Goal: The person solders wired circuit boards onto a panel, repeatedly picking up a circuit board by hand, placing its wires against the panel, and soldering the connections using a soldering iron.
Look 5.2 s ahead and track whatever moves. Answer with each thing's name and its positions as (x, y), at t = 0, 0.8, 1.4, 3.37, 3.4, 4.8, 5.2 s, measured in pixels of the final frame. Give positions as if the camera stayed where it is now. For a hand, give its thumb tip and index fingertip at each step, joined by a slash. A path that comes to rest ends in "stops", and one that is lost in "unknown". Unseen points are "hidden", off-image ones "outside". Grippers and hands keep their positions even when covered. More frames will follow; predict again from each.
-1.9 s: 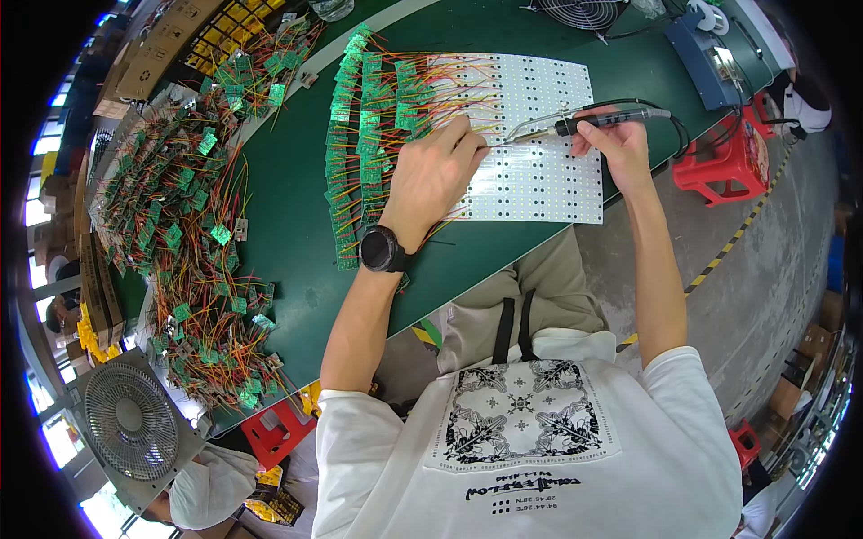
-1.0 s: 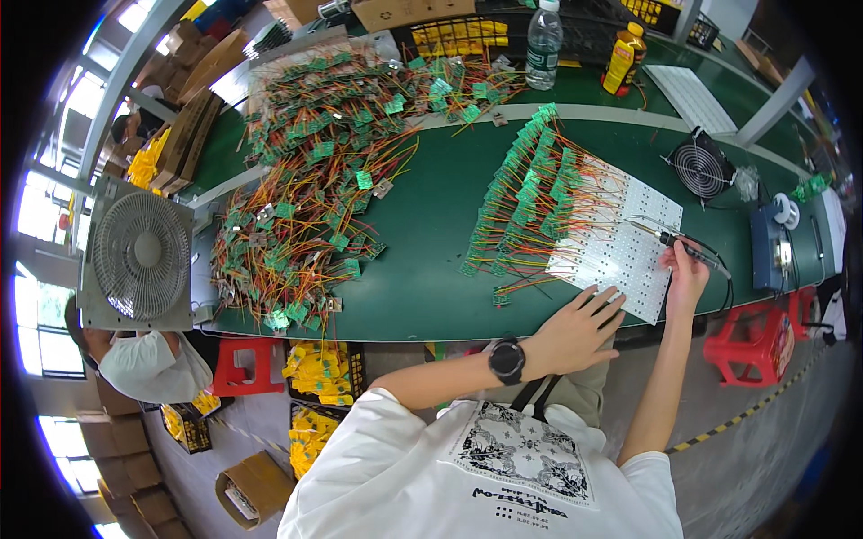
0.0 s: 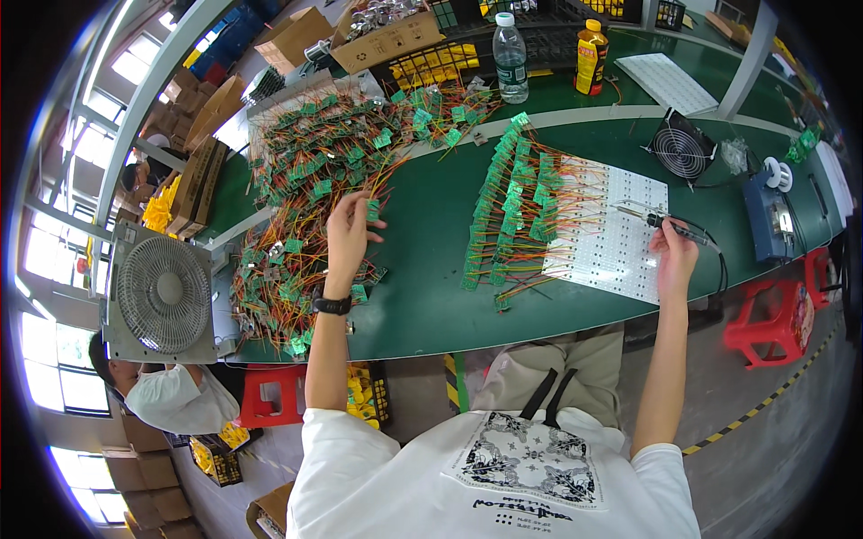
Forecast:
green wired circuit board: (372, 210) (463, 281) hidden hidden hidden (540, 247) (540, 251)
left hand: (362, 201)/(368, 198) (466, 254)/(477, 245) (595, 235)/(595, 228) (583, 235)/(583, 230) (583, 235)/(583, 230) (589, 284)/(586, 276) (590, 290)/(586, 281)

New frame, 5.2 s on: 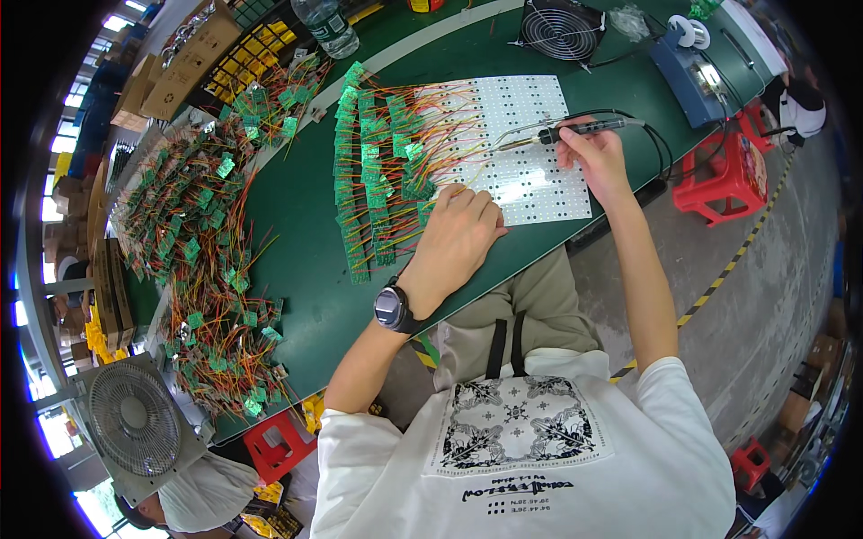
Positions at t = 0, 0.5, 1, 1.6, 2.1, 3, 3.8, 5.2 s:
left hand: (502, 230)/(492, 223) (491, 220)/(485, 213) (491, 219)/(484, 211) (487, 224)/(482, 217) (480, 188)/(479, 177) (486, 225)/(475, 215) (483, 193)/(479, 188) (475, 183)/(474, 175)

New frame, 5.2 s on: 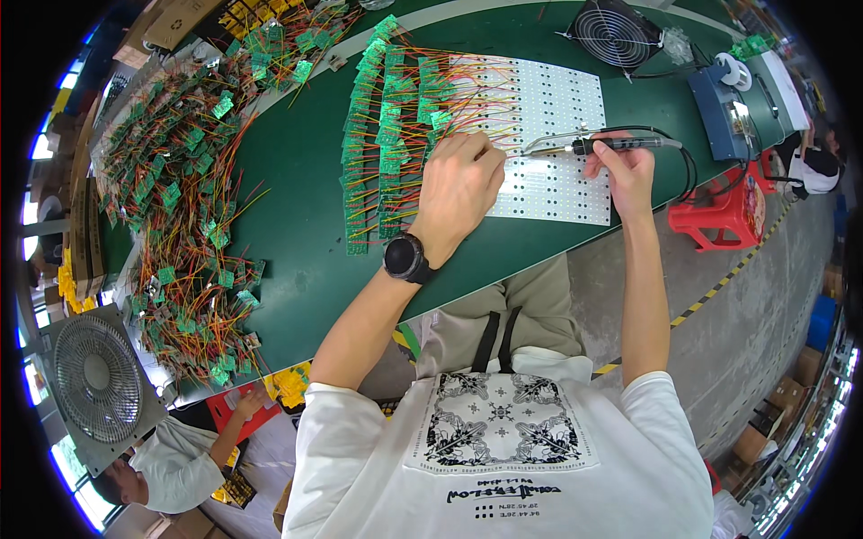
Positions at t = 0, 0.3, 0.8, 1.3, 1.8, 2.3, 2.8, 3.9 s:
soldering iron: (599, 146) (604, 143) (618, 128) (618, 130) (611, 130) (610, 129) (609, 131) (609, 140)
green wired circuit board: hidden hidden hidden hidden hidden (217, 235) (206, 174) hidden
left hand: (498, 166)/(499, 157) (499, 165)/(499, 159) (571, 264)/(558, 215) (313, 219)/(306, 218) (230, 237)/(215, 224) (231, 241)/(214, 222) (220, 144)/(216, 149) (518, 153)/(519, 150)
right hand: (596, 145)/(593, 138) (603, 144)/(599, 135) (614, 129)/(614, 120) (620, 128)/(617, 123) (612, 127)/(608, 121) (608, 127)/(604, 123) (607, 127)/(604, 124) (605, 140)/(603, 132)

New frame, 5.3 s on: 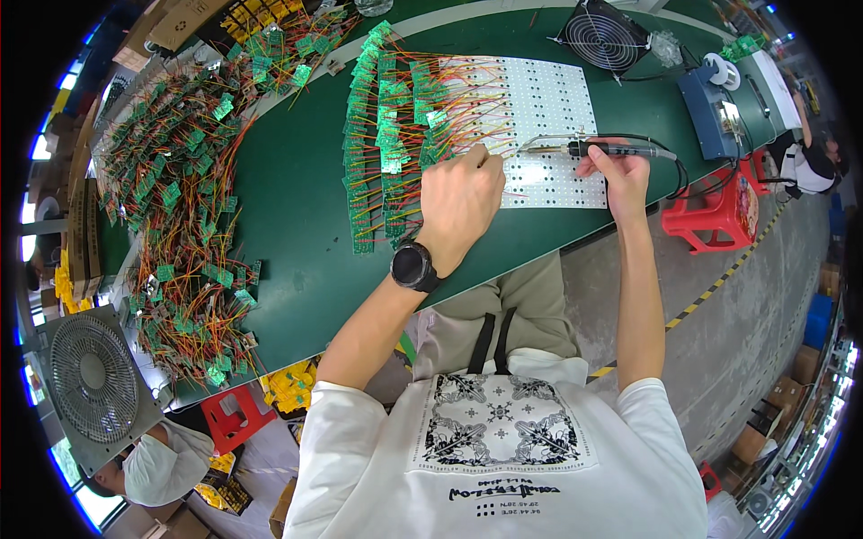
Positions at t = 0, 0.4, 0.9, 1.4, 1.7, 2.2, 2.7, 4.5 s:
left hand: (497, 169)/(494, 169) (496, 169)/(493, 170) (496, 168)/(493, 171) (497, 169)/(493, 170) (495, 169)/(493, 170) (512, 168)/(506, 165) (518, 197)/(510, 191) (500, 160)/(495, 157)

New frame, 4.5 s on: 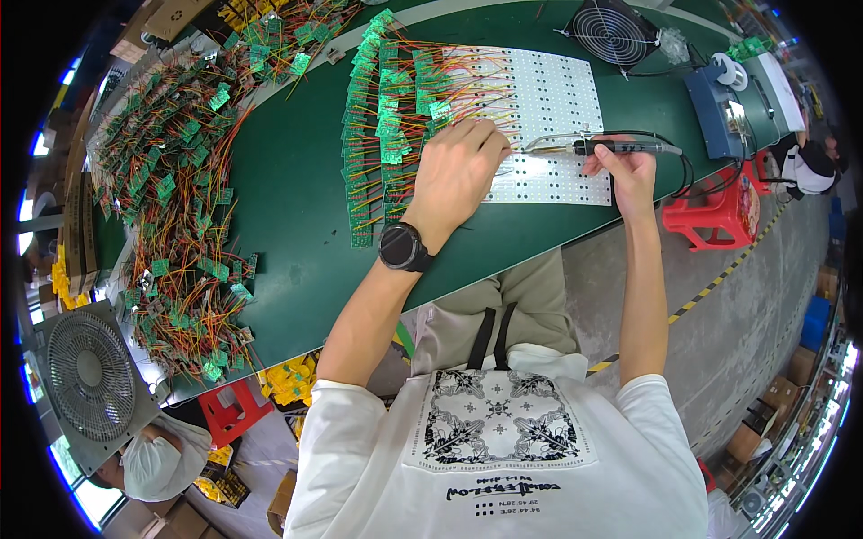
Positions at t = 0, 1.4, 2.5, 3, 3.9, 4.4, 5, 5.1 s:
green wired circuit board: (249, 264) (300, 277) hidden hidden hidden hidden hidden hidden
left hand: (503, 152)/(498, 148) (295, 280)/(287, 271) (501, 147)/(506, 138) (496, 168)/(498, 163) (492, 168)/(492, 164) (492, 168)/(492, 163) (499, 167)/(496, 160) (516, 180)/(513, 170)
right hand: (599, 148)/(596, 139) (612, 136)/(607, 125) (604, 134)/(598, 127) (598, 150)/(594, 140) (598, 154)/(595, 145) (598, 155)/(594, 144) (603, 152)/(599, 140) (606, 152)/(602, 139)

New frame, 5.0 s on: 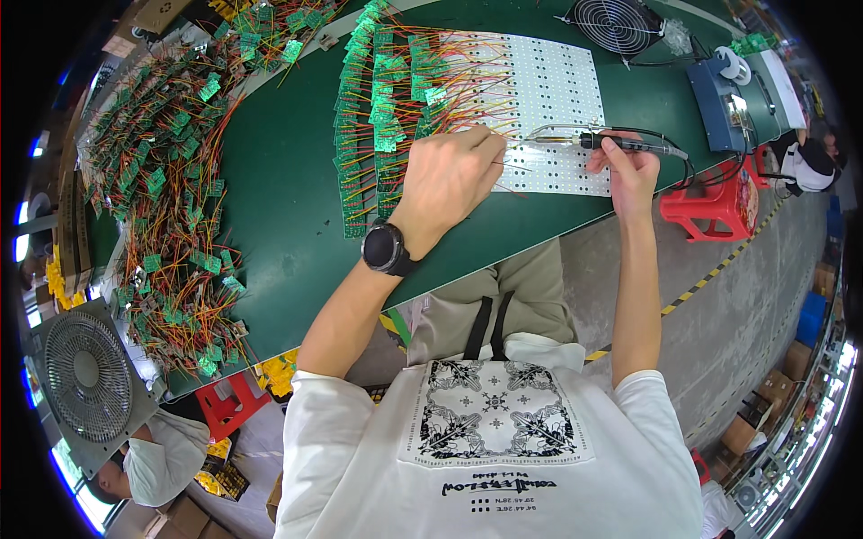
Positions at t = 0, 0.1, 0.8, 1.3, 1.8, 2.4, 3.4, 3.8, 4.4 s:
green wired circuit board: (213, 264) (213, 264) (213, 264) (213, 264) (213, 264) (213, 264) (213, 264) (232, 282) (320, 262)
left hand: (498, 157)/(496, 149) (516, 170)/(513, 160) (497, 161)/(491, 153) (488, 156)/(485, 147) unknown

